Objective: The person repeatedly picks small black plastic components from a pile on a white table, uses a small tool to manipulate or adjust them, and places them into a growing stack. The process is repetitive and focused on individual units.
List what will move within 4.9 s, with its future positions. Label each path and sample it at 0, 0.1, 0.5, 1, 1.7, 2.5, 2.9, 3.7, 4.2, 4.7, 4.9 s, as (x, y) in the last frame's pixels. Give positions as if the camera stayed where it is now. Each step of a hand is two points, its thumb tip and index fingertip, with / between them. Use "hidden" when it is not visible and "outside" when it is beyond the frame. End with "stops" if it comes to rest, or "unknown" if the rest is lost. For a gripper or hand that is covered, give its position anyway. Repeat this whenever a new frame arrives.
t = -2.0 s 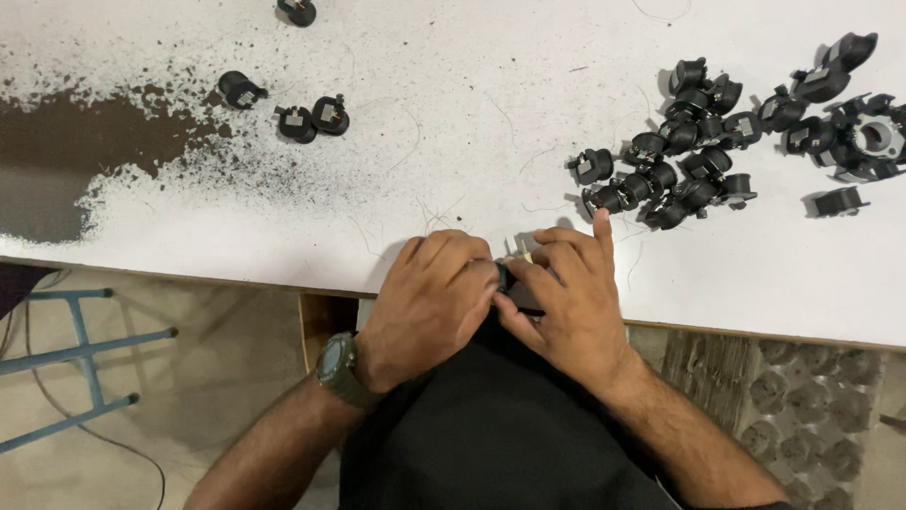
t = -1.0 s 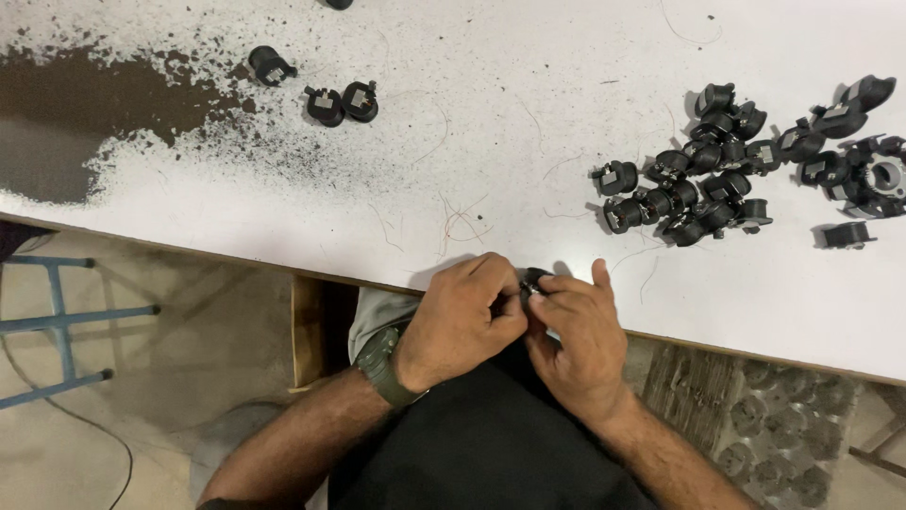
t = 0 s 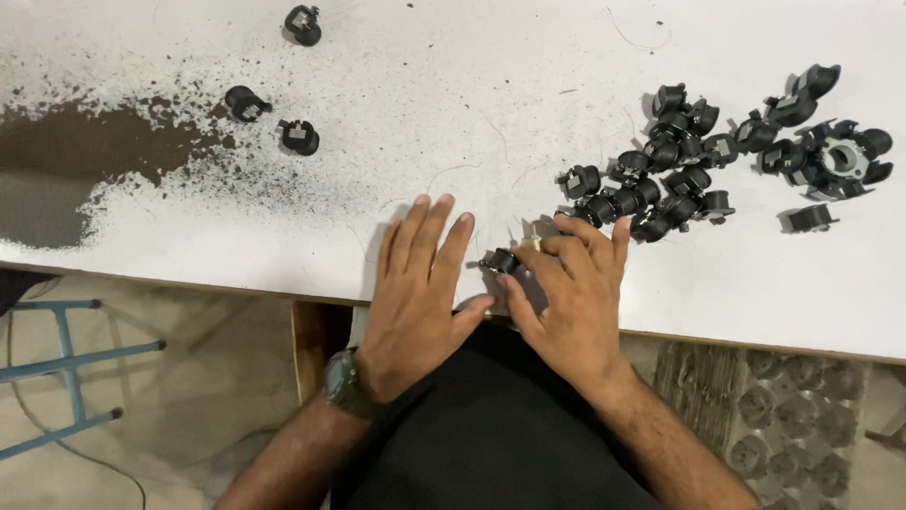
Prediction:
small craft knife with taped handle: (534, 241) (530, 245) (542, 278) (520, 320) (505, 307) (519, 269) (526, 250) (520, 264) (532, 268) (543, 268) (523, 326)
black plastic coil component: (500, 262) (499, 264) (498, 271) (496, 271) (496, 273) (498, 274) (499, 269) (493, 282) (498, 288) (500, 284) (505, 289)
left hand: (487, 299)/(467, 224) (474, 284)/(504, 260) (476, 291)/(475, 283) (484, 298)/(484, 293) (480, 291)/(483, 284) (479, 291)/(484, 281) (490, 274)/(488, 264) (464, 296)/(463, 285) (475, 296)/(468, 293) (480, 294)/(470, 294) (485, 301)/(475, 295)
right hand: (505, 279)/(516, 249) (505, 289)/(519, 257) (517, 300)/(519, 284) (502, 312)/(506, 297) (505, 308)/(502, 304) (512, 306)/(498, 298) (500, 291)/(512, 260) (494, 305)/(508, 274) (505, 310)/(511, 275) (517, 309)/(526, 277) (513, 329)/(521, 305)

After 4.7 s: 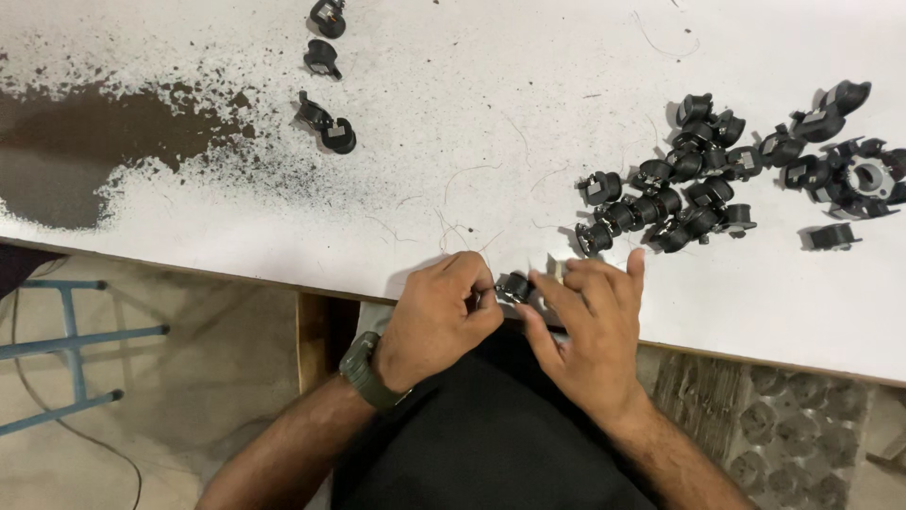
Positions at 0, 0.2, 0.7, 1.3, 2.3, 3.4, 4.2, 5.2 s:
small craft knife with taped handle: (555, 273) (533, 331) (549, 328) hidden (551, 315) (528, 319) (536, 332) (523, 312)
black plastic coil component: (512, 288) (517, 293) (532, 278) (625, 216) stops
black plastic coil component: hidden hidden (283, 84) (428, 195) (528, 288) (512, 290) stops
left hand: (490, 296)/(480, 296) (495, 303)/(485, 297) (513, 304)/(504, 296) (446, 211)/(423, 191) (511, 311)/(510, 301) (497, 315)/(496, 312) (503, 312)/(500, 307) (498, 307)/(498, 303)
right hand: (527, 313)/(538, 281) (521, 333)/(532, 310) (536, 304)/(535, 292) (584, 264)/(570, 253) (543, 327)/(554, 313) (526, 323)/(524, 311) (520, 324)/(525, 311) (529, 317)/(524, 310)

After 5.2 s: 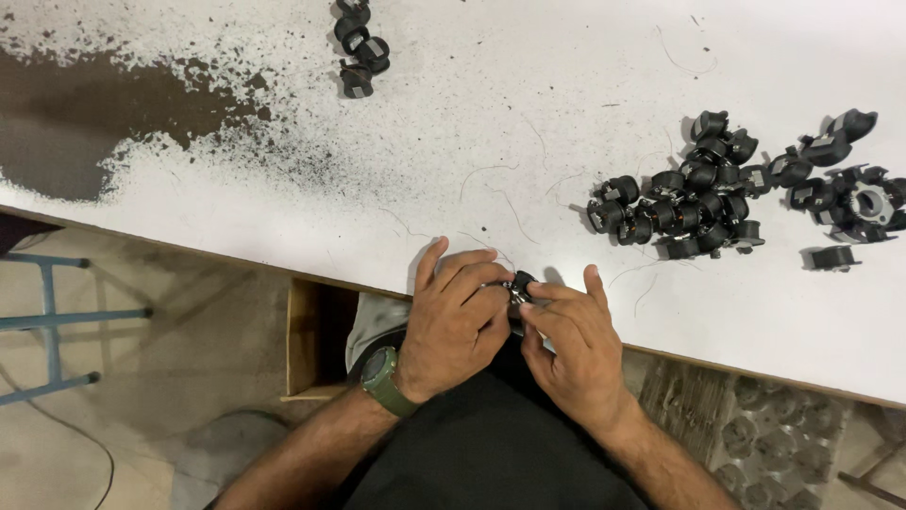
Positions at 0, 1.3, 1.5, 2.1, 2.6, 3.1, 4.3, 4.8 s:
small craft knife with taped handle: (525, 315) (552, 272) (543, 330) (582, 291) (613, 259) (504, 235) hidden (547, 328)
black plastic coil component: (521, 288) (519, 288) (528, 295) (536, 291) (609, 228) stops
black plastic coil component: hidden (269, 90) (269, 90) (269, 90) (278, 95) (351, 174) (529, 279) (530, 281)
left hand: (501, 308)/(502, 305) (489, 296)/(479, 296) (502, 307)/(491, 303) (513, 311)/(506, 308) (278, 107)/(295, 56) (363, 187)/(348, 158) (502, 305)/(505, 287) (509, 305)/(511, 295)
right hand: (530, 320)/(528, 313) (523, 314)/(537, 283) (530, 332)/(544, 315) (532, 321)/(534, 309) (605, 257)/(608, 239) (507, 243)/(505, 203) (518, 303)/(540, 269) (533, 319)/(544, 309)

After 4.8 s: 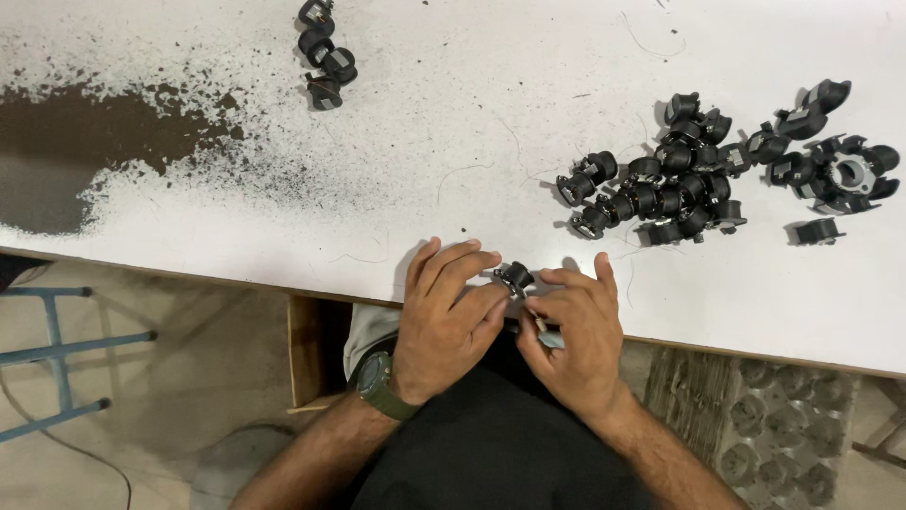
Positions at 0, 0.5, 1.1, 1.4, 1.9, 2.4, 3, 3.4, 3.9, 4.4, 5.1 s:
small craft knife with taped handle: (539, 323) (535, 324) (531, 322) (534, 314) (539, 299) (539, 244) (529, 255) (527, 258) (523, 261) (521, 263) (518, 266)
black plastic coil component: (515, 278) (512, 278) (513, 281) (511, 282) (501, 274) (505, 264) (505, 285) (503, 287) (503, 288) (504, 292) (503, 297)
left hand: (499, 303)/(500, 292) (494, 301)/(495, 297) (494, 299)/(494, 295) (494, 298)/(496, 295) (484, 291)/(480, 281) (494, 276)/(488, 257) (485, 299)/(486, 284) (467, 300)/(469, 297) (470, 300)/(470, 296) (474, 299)/(475, 292) (481, 295)/(480, 288)
right hand: (525, 314)/(534, 304) (518, 316)/(526, 304) (523, 317)/(526, 311) (522, 315)/(522, 316) (529, 315)/(522, 303) (502, 292)/(523, 258) (494, 304)/(515, 274) (494, 307)/(516, 277) (492, 309)/(512, 280) (491, 314)/(510, 282) (487, 316)/(504, 285)

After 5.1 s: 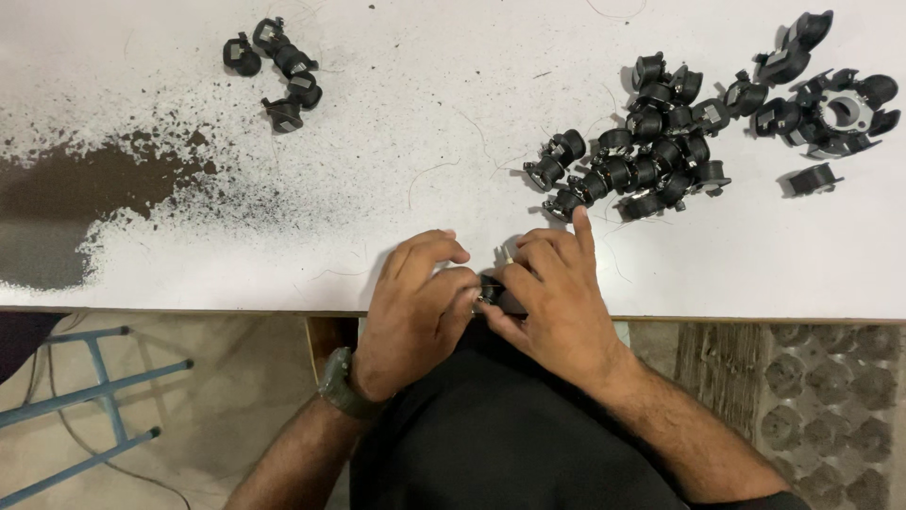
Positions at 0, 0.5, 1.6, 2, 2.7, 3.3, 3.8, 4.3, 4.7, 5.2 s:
small craft knife with taped handle: (508, 256) (559, 291) (540, 313) (526, 248) (661, 62) (559, 279) (537, 239) (543, 242) (546, 246) (528, 309)
black plastic coil component: (490, 292) (503, 279) (521, 269) hidden hidden hidden hidden hidden hidden hidden
bunch of black plastic components: (279, 69) (279, 69) (279, 69) (279, 69) (468, 149) (466, 164) stops
black plastic coil component: hidden hidden hidden hidden hidden (474, 264) (502, 262) (513, 263) stops
large pile of black plastic components: (641, 144) (641, 144) (641, 144) (641, 144) (775, 50) (753, 46) stops
left hand: (473, 291)/(471, 285) (484, 295)/(474, 294) (499, 291)/(489, 289) (313, 43)/outside (515, 192)/(517, 152) (497, 269)/(466, 262) (494, 230)/(471, 262) (483, 234)/(454, 270) (491, 288)/(493, 268) (489, 288)/(489, 276)
right hand: (484, 311)/(496, 277) (534, 315)/(538, 304) (526, 294)/(527, 287) (529, 262)/(522, 250) (643, 52)/(636, 38) (543, 316)/(548, 290) (509, 283)/(523, 253) (512, 286)/(531, 257) (512, 291)/(534, 262) (521, 316)/(533, 296)

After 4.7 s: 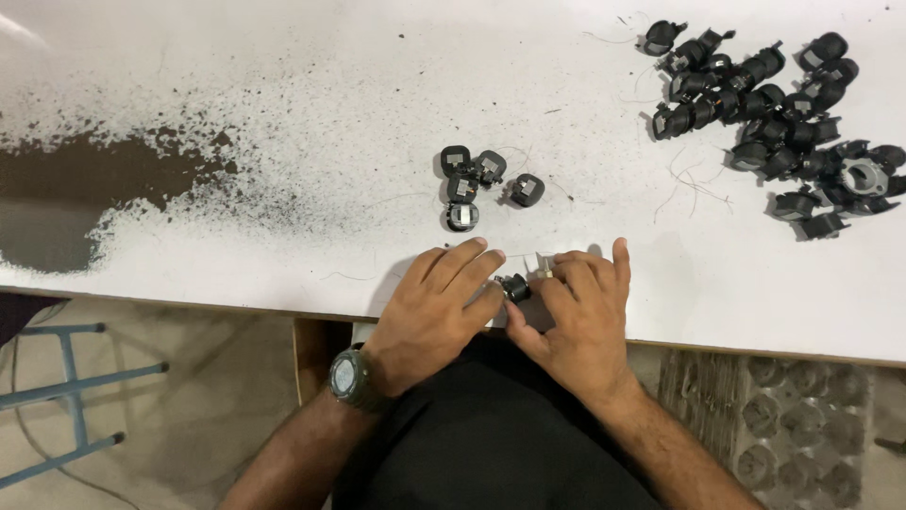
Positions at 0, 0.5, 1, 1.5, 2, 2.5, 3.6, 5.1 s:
small craft knife with taped handle: (544, 269) (524, 328) (528, 334) (518, 342) (530, 306) (541, 271) (520, 284) (572, 325)
black plastic coil component: (514, 288) (507, 288) (508, 289) (505, 287) (506, 286) (507, 290) (495, 307) (554, 279)
left hand: (491, 305)/(494, 286) (487, 305)/(489, 294) (493, 310)/(492, 304) (489, 307)/(489, 301) (486, 308)/(493, 295) (476, 294)/(486, 281) (479, 321)/(484, 311) (524, 307)/(507, 292)
right hand: (509, 310)/(531, 284) (516, 335)/(530, 315) (514, 329)/(518, 314) (510, 333)/(511, 322) (513, 322)/(506, 311) (508, 311)/(522, 280) (494, 329)/(510, 304) (560, 303)/(561, 289)

